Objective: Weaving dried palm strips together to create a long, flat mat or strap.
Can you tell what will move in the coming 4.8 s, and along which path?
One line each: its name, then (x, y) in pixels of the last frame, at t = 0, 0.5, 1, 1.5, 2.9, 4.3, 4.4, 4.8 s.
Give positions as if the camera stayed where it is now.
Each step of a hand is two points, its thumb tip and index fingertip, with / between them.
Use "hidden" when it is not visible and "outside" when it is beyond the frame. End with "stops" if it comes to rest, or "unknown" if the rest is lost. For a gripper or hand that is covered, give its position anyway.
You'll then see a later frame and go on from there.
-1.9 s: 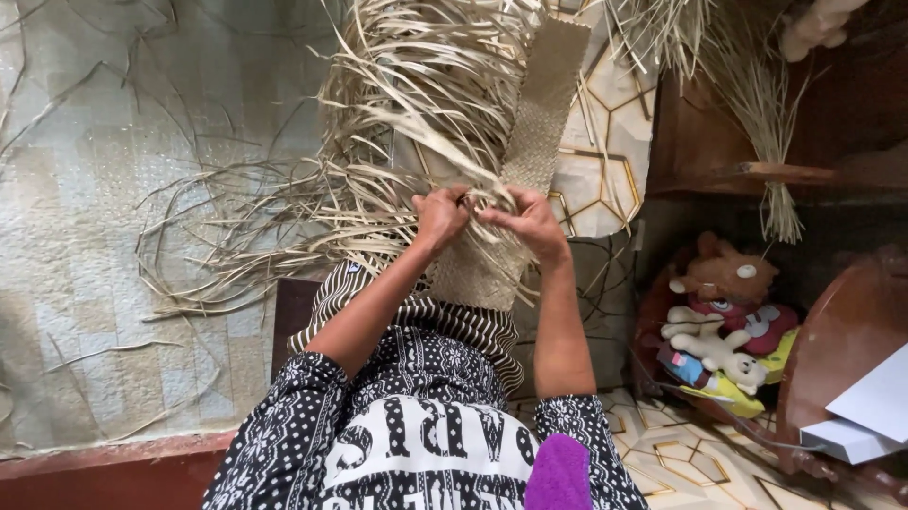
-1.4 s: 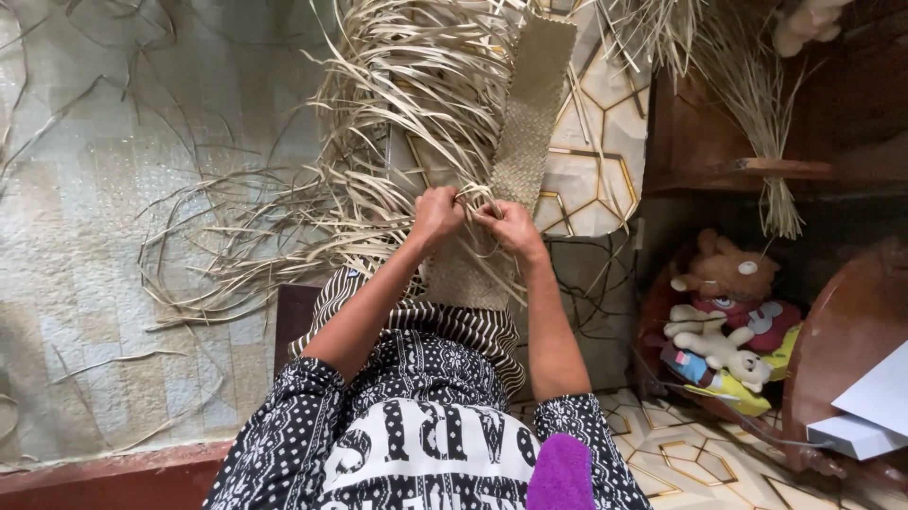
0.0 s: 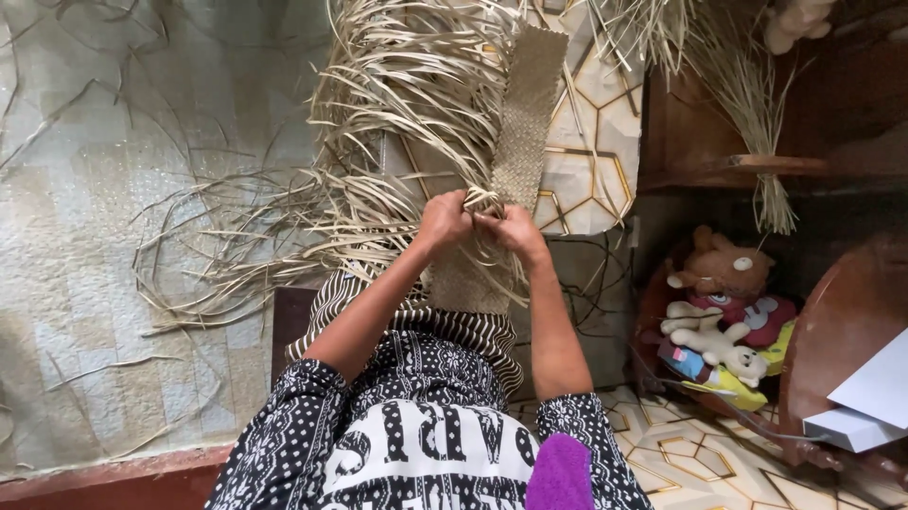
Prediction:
left hand: (467, 214)/(466, 214) (479, 214)/(482, 213) (476, 211)/(481, 211) (479, 208)/(479, 211) (486, 204)/(479, 193) (472, 217)/(475, 216) (472, 216)/(476, 216) (478, 206)/(480, 212)
right hand: (477, 221)/(482, 228) (467, 197)/(474, 185) (484, 225)/(492, 216) (495, 221)/(495, 221) (496, 211)/(504, 207) (490, 225)/(491, 232) (485, 222)/(489, 227) (474, 203)/(470, 184)

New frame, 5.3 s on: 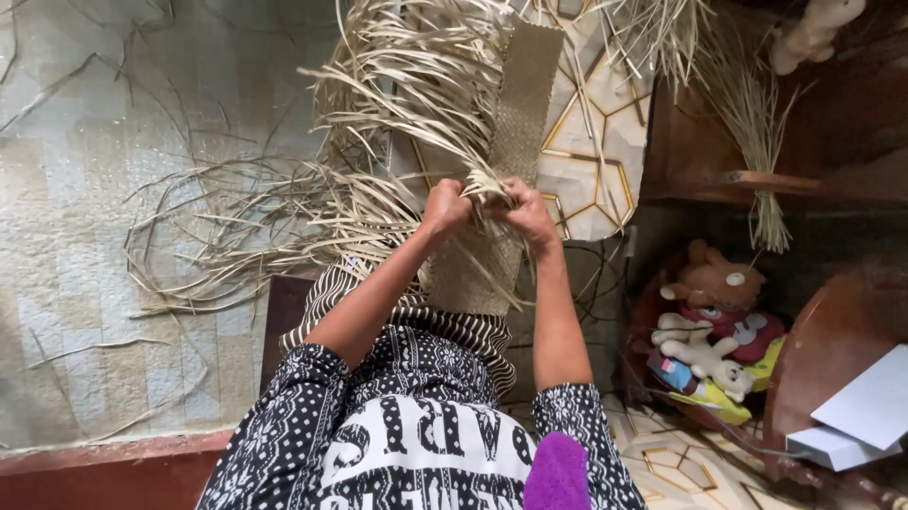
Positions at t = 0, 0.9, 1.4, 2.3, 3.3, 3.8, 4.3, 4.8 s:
left hand: (468, 200)/(474, 204) (487, 206)/(486, 208) (481, 203)/(481, 205) (481, 195)/(482, 198) (478, 195)/(483, 189) (483, 202)/(488, 192) (478, 205)/(487, 196) (459, 194)/(475, 189)
right hand: (477, 214)/(485, 202) (478, 198)/(480, 181) (486, 219)/(487, 209) (496, 211)/(495, 205) (500, 191)/(490, 174) (487, 214)/(494, 190) (611, 226)/(640, 213) (697, 380)/(744, 432)

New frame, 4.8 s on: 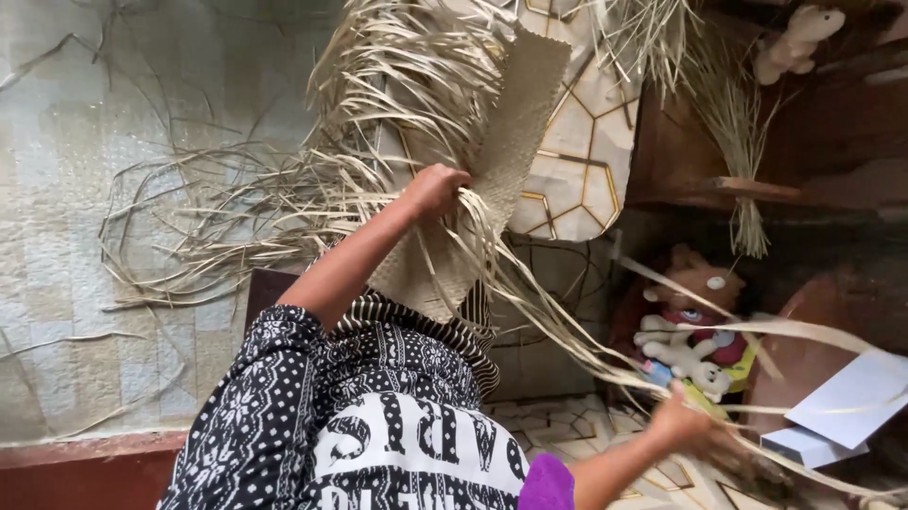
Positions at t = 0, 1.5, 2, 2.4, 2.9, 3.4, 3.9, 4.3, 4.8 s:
woven palm mat with loose strips: (490, 170) (466, 144) (455, 138) (456, 147) (459, 138) (474, 151) (472, 169) (470, 161) (465, 153)
right hand: (681, 382)/(725, 433) (411, 215)/(440, 181) (412, 220)/(441, 184) (460, 181)/(452, 170) (446, 171)/(442, 169) (458, 196)/(459, 182) (435, 147)/(436, 142) (485, 82)/(478, 92) (464, 188)/(447, 169)

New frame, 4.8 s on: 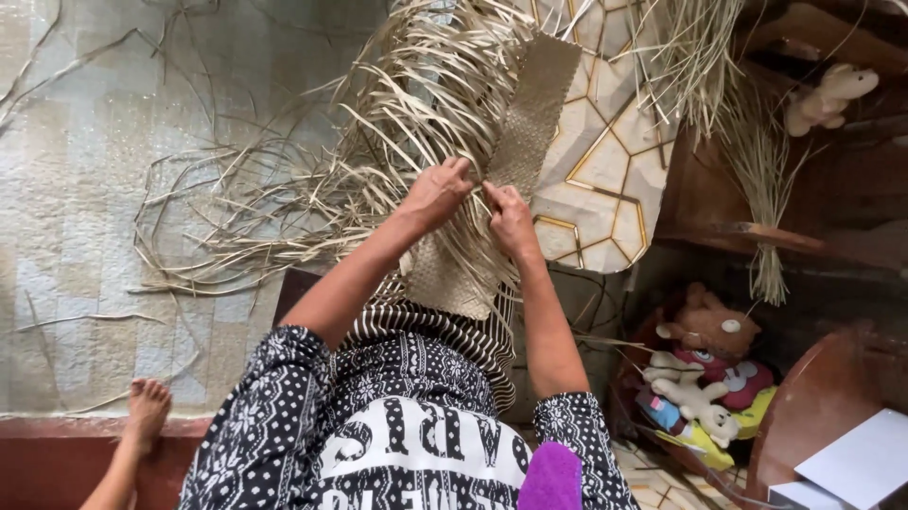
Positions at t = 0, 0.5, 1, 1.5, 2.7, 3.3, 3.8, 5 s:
left hand: (452, 191)/(461, 193) (335, 137)/(347, 142) (443, 207)/(433, 205) (434, 211)/(437, 215) (450, 214)/(451, 218) (453, 212)/(453, 213) (459, 219)/(465, 217) (461, 208)/(463, 213)
right hand: (497, 207)/(483, 187) (479, 197)/(482, 189) (462, 190)/(481, 186) (453, 197)/(454, 187) (445, 232)/(454, 221) (460, 231)/(472, 252) (445, 197)/(446, 196) (467, 221)/(467, 222)

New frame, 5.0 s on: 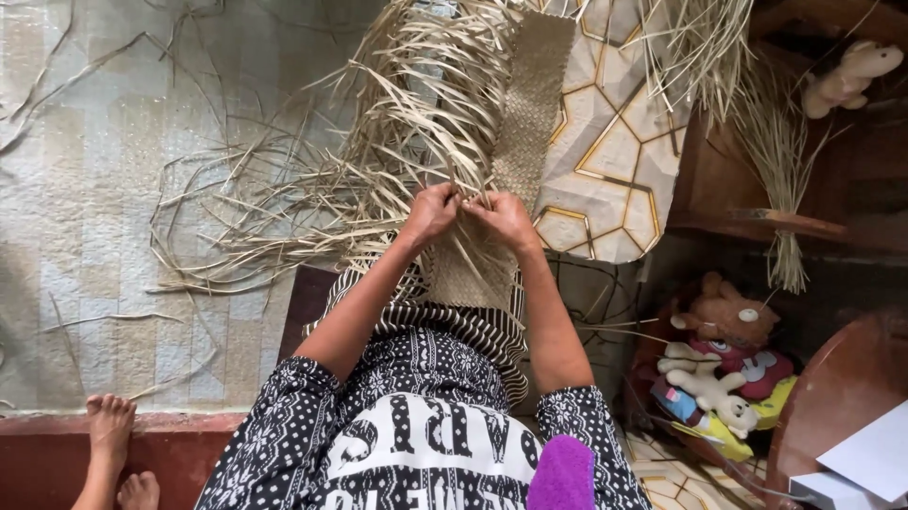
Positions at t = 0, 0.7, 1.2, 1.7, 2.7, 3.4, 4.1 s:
right hand: (468, 214)/(469, 215) (460, 204)/(460, 187) (476, 193)/(483, 193) (469, 202)/(469, 198) (473, 204)/(485, 208) (470, 214)/(472, 210) (465, 208)/(473, 200)

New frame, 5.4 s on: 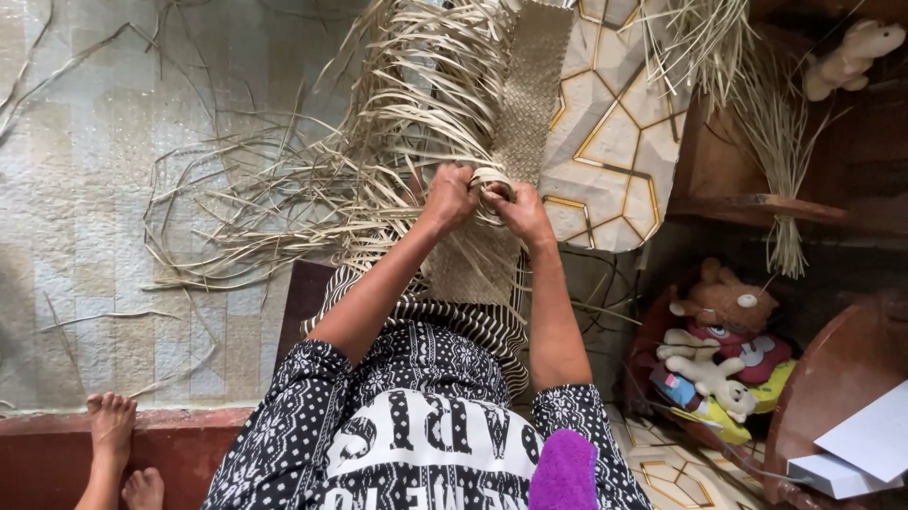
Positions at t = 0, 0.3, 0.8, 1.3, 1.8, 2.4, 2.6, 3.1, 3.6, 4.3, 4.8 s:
woven palm mat with loose strips: (506, 156) (509, 158) (510, 154) (509, 161) (507, 148) (504, 148) (505, 147) (503, 147) (506, 147) (503, 149) (487, 153)
left hand: (473, 189)/(469, 190) (486, 200)/(482, 202) (482, 187)/(482, 200) (485, 189)/(486, 199) (485, 185)/(480, 197) (481, 190)/(483, 195) (485, 189)/(487, 193) (489, 179)/(484, 178) (482, 184)/(478, 187) (482, 171)/(478, 171) (458, 169)/(461, 166)
right hand: (485, 200)/(484, 199) (483, 189)/(482, 188) (473, 200)/(483, 188) (498, 201)/(499, 215) (473, 183)/(479, 175) (504, 178)/(492, 178) (498, 178)/(488, 176) (502, 185)/(502, 175) (496, 182)/(488, 165) (485, 189)/(492, 171) (444, 242)/(474, 185)

